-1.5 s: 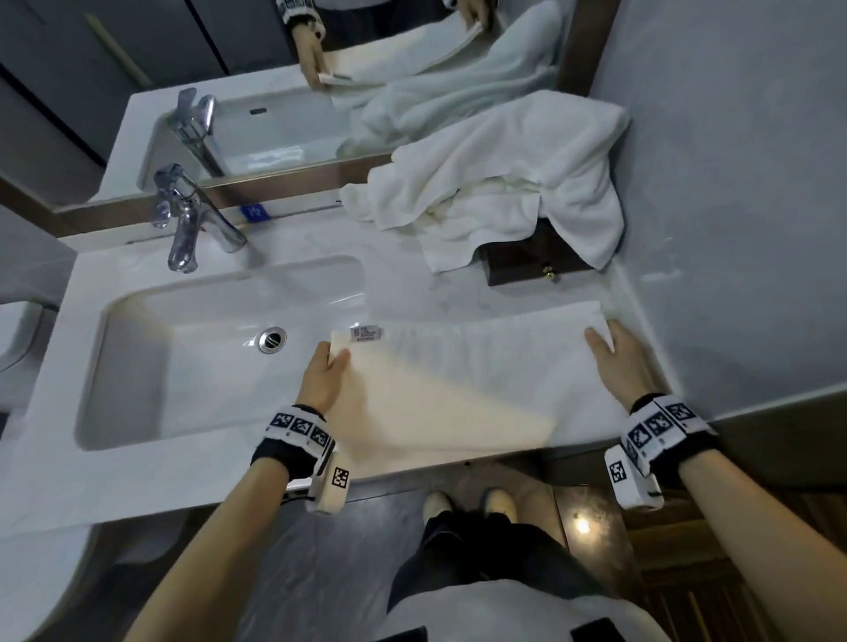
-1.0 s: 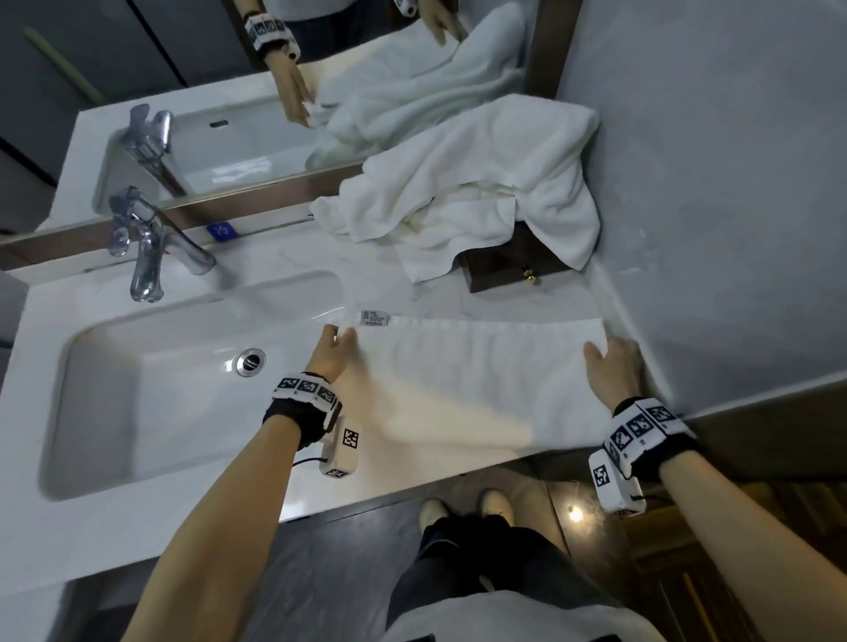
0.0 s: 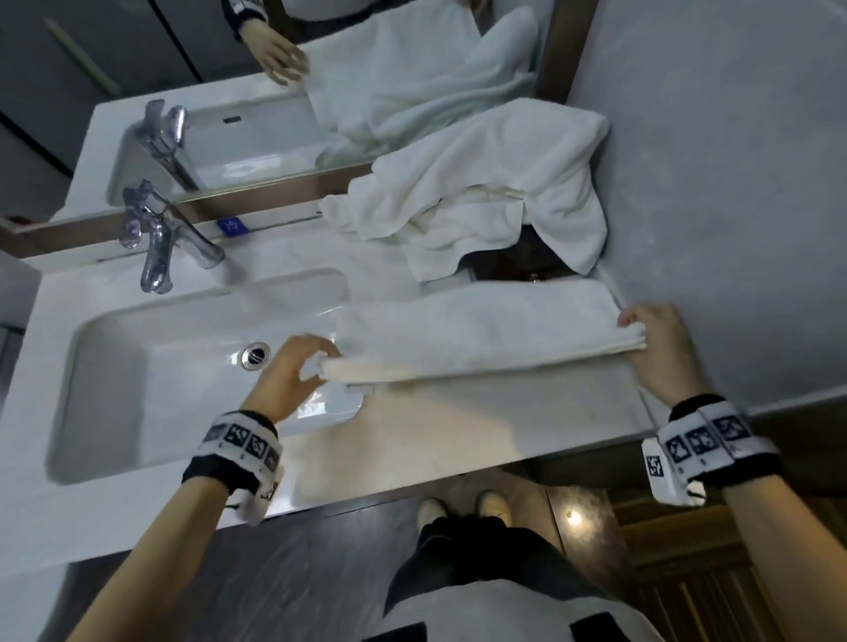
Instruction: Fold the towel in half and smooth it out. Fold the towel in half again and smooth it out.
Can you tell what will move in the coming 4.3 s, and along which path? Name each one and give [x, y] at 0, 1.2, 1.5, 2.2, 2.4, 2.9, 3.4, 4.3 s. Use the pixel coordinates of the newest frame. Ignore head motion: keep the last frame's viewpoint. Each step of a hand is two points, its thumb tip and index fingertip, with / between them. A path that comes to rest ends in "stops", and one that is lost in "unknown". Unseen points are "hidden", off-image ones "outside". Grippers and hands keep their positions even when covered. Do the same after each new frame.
white hand towel: [483, 331] [510, 358] [427, 367] [438, 379] [438, 375] [473, 365] [546, 341] [537, 365]
left hand: [329, 377]/[335, 359] [453, 349]/[441, 308] [373, 373]/[359, 371] [381, 347]/[377, 317] [421, 366]/[408, 330] [459, 363]/[438, 328] [532, 337]/[508, 305] [406, 212]/[368, 159]
right hand: [633, 347]/[618, 334] [545, 316]/[544, 260] [437, 363]/[430, 301] [471, 339]/[452, 324] [454, 361]/[444, 327] [487, 364]/[488, 323] [568, 331]/[565, 297] [550, 189]/[603, 149]

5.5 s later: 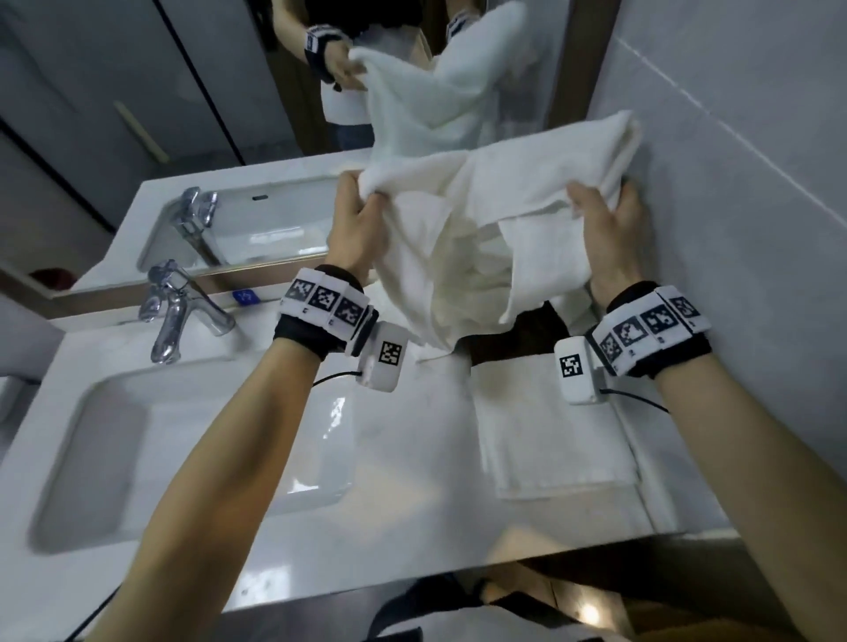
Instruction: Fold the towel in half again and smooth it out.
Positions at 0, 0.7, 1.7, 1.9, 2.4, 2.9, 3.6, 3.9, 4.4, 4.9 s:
white hand towel: [490, 225] [470, 370] [484, 385] [478, 379] [487, 366] [485, 369] [453, 379] [465, 345] [454, 331] [439, 348]
left hand: [373, 196]/[376, 184] [371, 370]/[338, 358] [364, 411]/[384, 389] [409, 509]/[437, 461] [362, 305]/[371, 310] [393, 362]/[400, 340] [460, 368]/[443, 365] [487, 312]/[471, 309] [476, 220]/[454, 231] [313, 255]/[296, 267]
right hand: [575, 186]/[588, 183] [543, 360]/[562, 336] [620, 384]/[614, 365] [583, 383]/[589, 371] [628, 358]/[624, 371] [549, 408]/[525, 385] [485, 380]/[499, 367] [476, 364]/[491, 337] [467, 387]/[477, 380] [550, 332]/[584, 334]

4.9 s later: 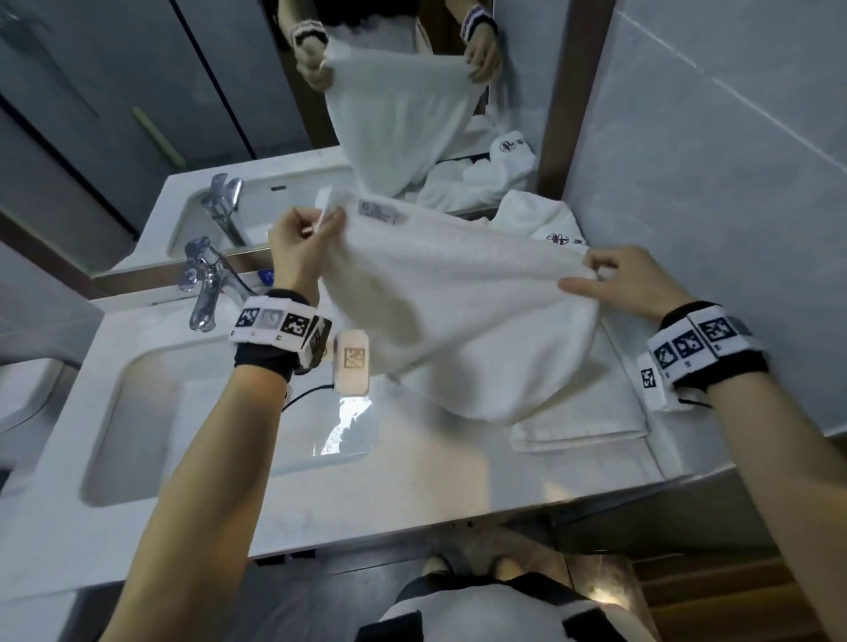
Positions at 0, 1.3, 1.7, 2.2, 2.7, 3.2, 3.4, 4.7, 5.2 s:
white hand towel: [457, 304] [456, 373] [450, 318] [465, 262] [484, 370] [482, 375] [485, 379] [483, 348] [456, 289]
left hand: [343, 214]/[328, 225] [334, 349]/[330, 354] [320, 288]/[330, 281] [286, 195]/[279, 181] [361, 349]/[355, 356] [366, 344]/[360, 349] [380, 360]/[373, 363] [380, 330]/[375, 345] [342, 261]/[333, 256]
right hand: [560, 285]/[592, 286] [550, 342]/[582, 358] [605, 242]/[601, 231] [661, 126]/[652, 115] [600, 280]/[590, 278] [594, 291]/[584, 294] [590, 297]/[584, 299] [570, 302]/[572, 305] [568, 231]/[561, 227]

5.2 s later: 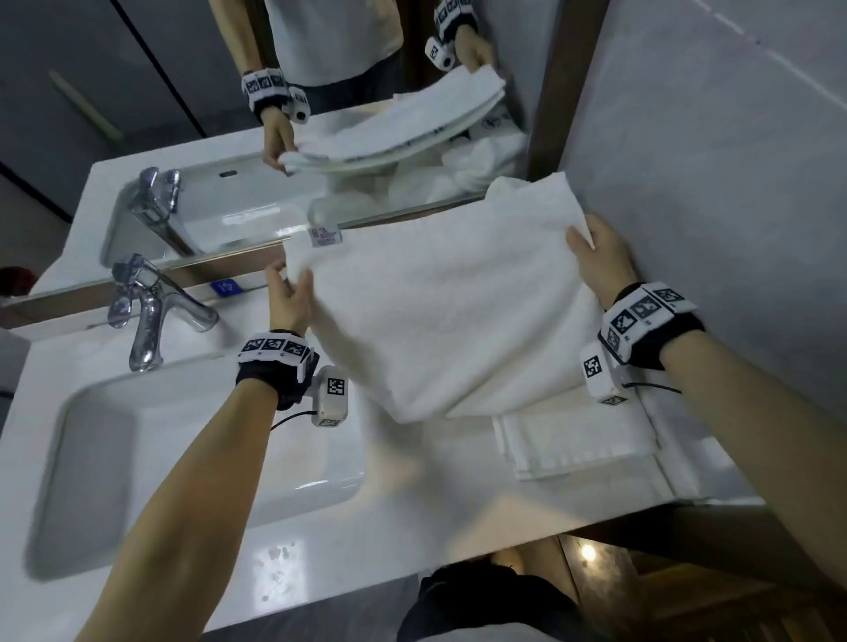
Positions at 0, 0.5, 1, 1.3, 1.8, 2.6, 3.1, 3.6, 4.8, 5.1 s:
white hand towel: [443, 302] [460, 325] [460, 329] [458, 328] [467, 337] [472, 356] [473, 357] [474, 360] [434, 286] [441, 290]
left hand: [308, 274]/[296, 269] [353, 358]/[349, 367] [344, 351]/[339, 357] [351, 381]/[352, 386] [330, 363]/[329, 374] [335, 402]/[335, 406] [349, 450]/[334, 459] [323, 506]/[353, 461] [311, 285]/[309, 300] [335, 286]/[315, 289]
right hand: [570, 232]/[560, 225] [569, 323]/[573, 333] [567, 318]/[571, 328] [582, 350]/[581, 344] [586, 316]/[583, 317] [606, 392]/[608, 396] [607, 417]/[623, 394] [633, 438]/[602, 412] [537, 203]/[547, 200] [527, 209]/[540, 209]

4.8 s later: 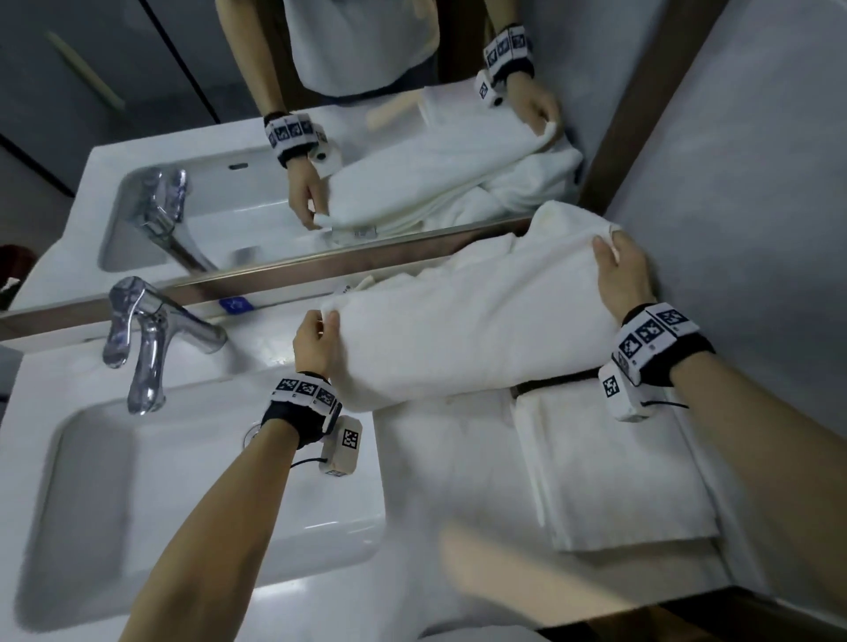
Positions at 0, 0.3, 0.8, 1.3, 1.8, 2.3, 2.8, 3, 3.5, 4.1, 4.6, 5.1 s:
white hand towel: [470, 324] [477, 326] [484, 336] [495, 354] [494, 399] [528, 435] [528, 430] [519, 422] [501, 347] [508, 450] [506, 439] [536, 453]
left hand: [331, 314]/[329, 331] [357, 314]/[335, 313] [357, 333]/[330, 324] [337, 370]/[335, 373] [299, 397]/[293, 398] [372, 407]/[363, 409] [406, 401]/[402, 381] [377, 398]/[374, 376] [312, 402]/[302, 399] [329, 508]/[345, 488] [375, 453]/[353, 461] [396, 445]/[376, 401]
right hand: [597, 238]/[605, 232] [584, 243]/[597, 242] [582, 244]/[599, 254] [621, 263]/[645, 287] [663, 287]/[653, 288] [657, 350]/[666, 352] [659, 350]/[658, 354] [670, 346]/[663, 342] [691, 305]/[681, 288] [678, 449]/[662, 438] [625, 413]/[621, 409] [657, 446]/[675, 398]

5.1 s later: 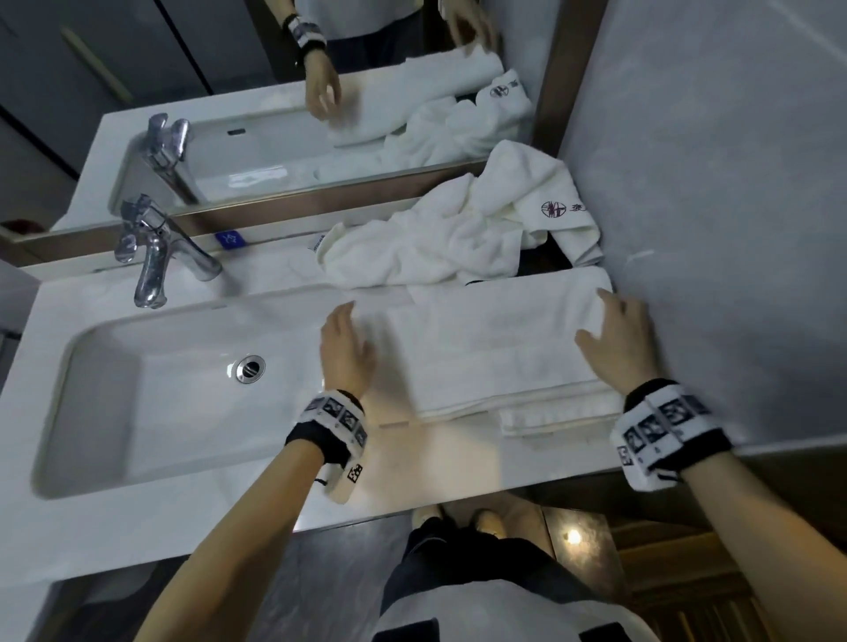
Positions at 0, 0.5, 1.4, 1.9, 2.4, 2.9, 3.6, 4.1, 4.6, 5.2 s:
white hand towel: [483, 344] [487, 344] [485, 344] [467, 349] [467, 347] [463, 346] [411, 353] [391, 350] [380, 362] [382, 368]
left hand: [364, 343]/[347, 305] [438, 355]/[417, 319] [461, 353]/[452, 318] [441, 355]/[430, 320] [439, 356]/[431, 321] [450, 359]/[437, 320] [375, 353]/[352, 319] [298, 358]/[347, 372] [347, 345]/[335, 371] [347, 361]/[328, 377]
right hand: [582, 332]/[600, 295] [515, 342]/[520, 304] [578, 316]/[591, 330] [579, 344]/[581, 353] [591, 346]/[593, 356] [558, 328]/[566, 333] [406, 313]/[416, 284] [317, 369]/[341, 319] [384, 350]/[388, 310] [410, 361]/[442, 317]

